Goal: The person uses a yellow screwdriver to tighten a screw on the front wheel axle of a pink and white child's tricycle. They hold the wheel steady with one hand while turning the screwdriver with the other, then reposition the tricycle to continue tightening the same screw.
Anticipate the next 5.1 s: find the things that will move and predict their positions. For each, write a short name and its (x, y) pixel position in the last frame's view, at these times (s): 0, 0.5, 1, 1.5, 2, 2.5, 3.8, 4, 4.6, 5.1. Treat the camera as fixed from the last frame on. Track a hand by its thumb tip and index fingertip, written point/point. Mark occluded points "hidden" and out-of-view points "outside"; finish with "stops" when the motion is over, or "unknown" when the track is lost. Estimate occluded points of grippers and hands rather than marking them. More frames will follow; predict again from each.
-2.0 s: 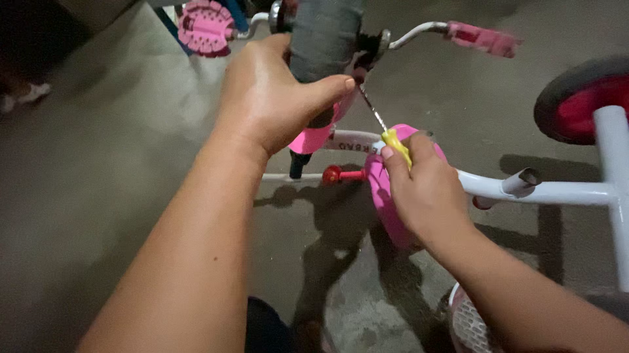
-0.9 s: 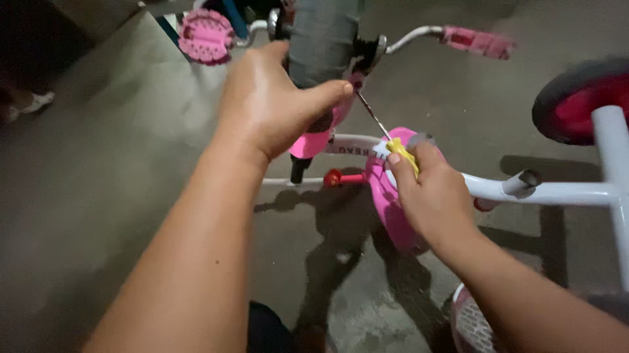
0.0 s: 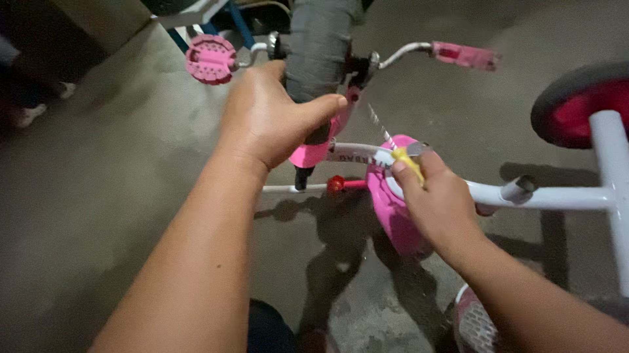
yellow-handled screwdriver: (396, 151) (389, 147) (387, 146) (383, 148) (377, 141) (376, 138) (377, 133) (382, 138) stops
right hand: (399, 164)/(412, 171) (394, 157)/(404, 169) (391, 159)/(401, 169) (381, 144)/(370, 167) (384, 138)/(366, 162) (386, 144)/(373, 175) (386, 139)/(374, 173) (398, 134)/(377, 168) (373, 137)/(379, 163) (392, 133)/(367, 168)

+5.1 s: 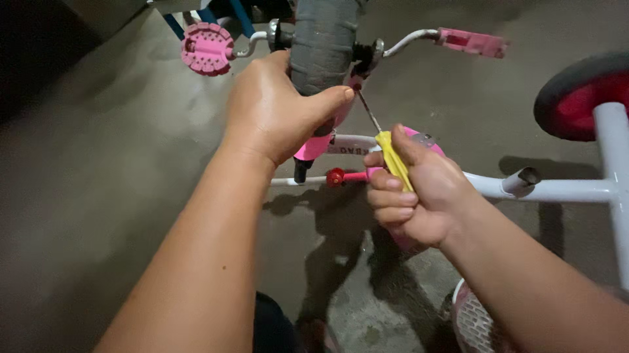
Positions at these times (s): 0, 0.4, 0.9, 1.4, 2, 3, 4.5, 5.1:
right hand: (395, 129)/(370, 165) (396, 132)/(375, 163) (378, 136)/(382, 155) (398, 119)/(371, 155) (387, 141)/(394, 155) (388, 153)/(396, 164) (391, 148)/(399, 155) (398, 142)/(380, 162)

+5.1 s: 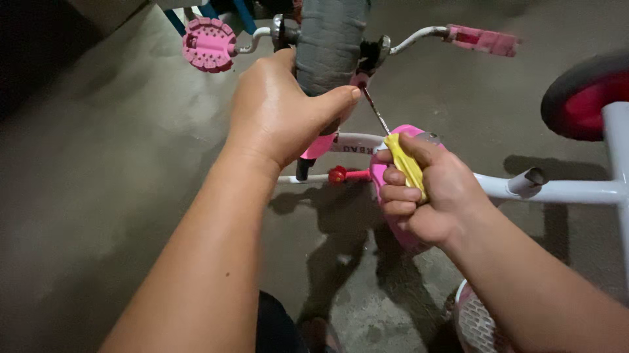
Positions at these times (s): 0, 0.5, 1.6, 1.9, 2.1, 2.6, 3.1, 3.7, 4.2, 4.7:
yellow-handled screwdriver: (391, 139) (390, 139) (388, 131) (391, 141) (388, 132) (403, 136) (420, 129) (399, 134) (403, 125) (405, 130)
right hand: (402, 140)/(383, 161) (379, 150)/(390, 161) (380, 132)/(370, 148) (377, 159)/(388, 169) (384, 133)/(373, 152) (396, 152)/(409, 158) (410, 142)/(428, 159) (395, 145)/(402, 150) (398, 139)/(403, 157) (400, 136)/(397, 161)

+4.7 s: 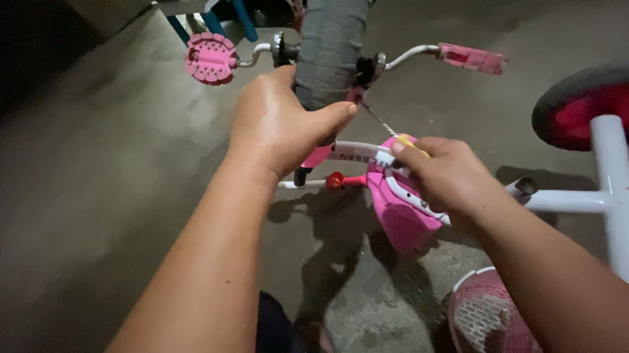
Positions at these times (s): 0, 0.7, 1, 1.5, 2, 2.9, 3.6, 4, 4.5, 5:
yellow-handled screwdriver: (402, 139) (406, 138) (404, 142) (390, 144) (397, 149) (397, 152) (395, 152) (394, 150) (385, 145) (388, 145)
right hand: (397, 145)/(394, 169) (401, 148)/(411, 171) (396, 149)/(405, 170) (392, 156)/(389, 178) (392, 160)/(397, 179) (389, 160)/(399, 175) (388, 153)/(388, 171) (388, 155)/(381, 174) (387, 131)/(373, 157) (380, 150)/(384, 172)

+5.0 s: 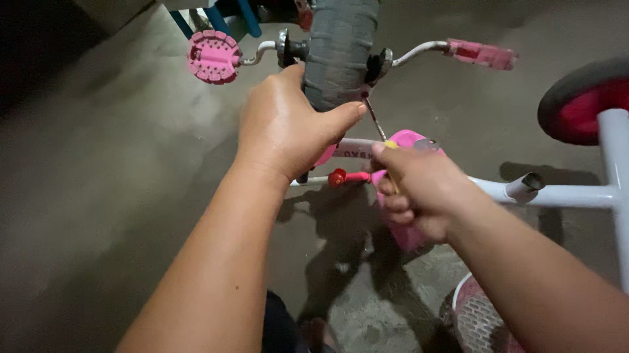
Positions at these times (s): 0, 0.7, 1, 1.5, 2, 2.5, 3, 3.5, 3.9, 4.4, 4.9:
yellow-handled screwdriver: (389, 143) (399, 149) (396, 152) (404, 135) (399, 140) (402, 143) (408, 151) (436, 107) (406, 113) (405, 99) (411, 100)
right hand: (381, 148)/(385, 170) (389, 171)/(416, 152) (392, 154)/(382, 166) (395, 141)/(396, 163) (394, 148)/(403, 160) (394, 153)/(405, 175) (395, 160)/(409, 156) (449, 113)/(454, 96) (416, 125)/(417, 106) (407, 110)/(407, 91) (418, 121)/(417, 103)

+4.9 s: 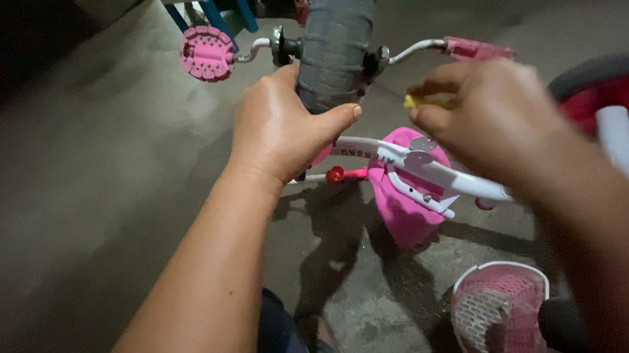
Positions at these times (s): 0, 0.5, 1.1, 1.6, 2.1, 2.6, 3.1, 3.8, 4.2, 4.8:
yellow-handled screwdriver: (411, 101) (391, 159) (407, 110) (431, 163) (543, 68) (535, 82) (543, 52) (536, 71) (528, 71) (523, 80)
pink and white child's tricycle: (357, 147) (356, 144) (358, 147) (358, 149) (364, 151) stops
left hand: (354, 113)/(321, 87) (354, 112)/(317, 86) (356, 114)/(320, 88) (355, 117)/(319, 90) (358, 126)/(315, 90) (359, 129)/(313, 78) (355, 132)/(323, 94) (351, 128)/(312, 91) (347, 130)/(313, 98) (348, 134)/(311, 97)
right hand: (417, 122)/(417, 104) (411, 148)/(407, 134) (419, 129)/(417, 104) (431, 159)/(426, 174) (541, 47)/(516, 77) (509, 83)/(508, 96) (522, 60)/(506, 77) (514, 73)/(505, 88) (508, 74)/(500, 90) (503, 83)/(492, 99)

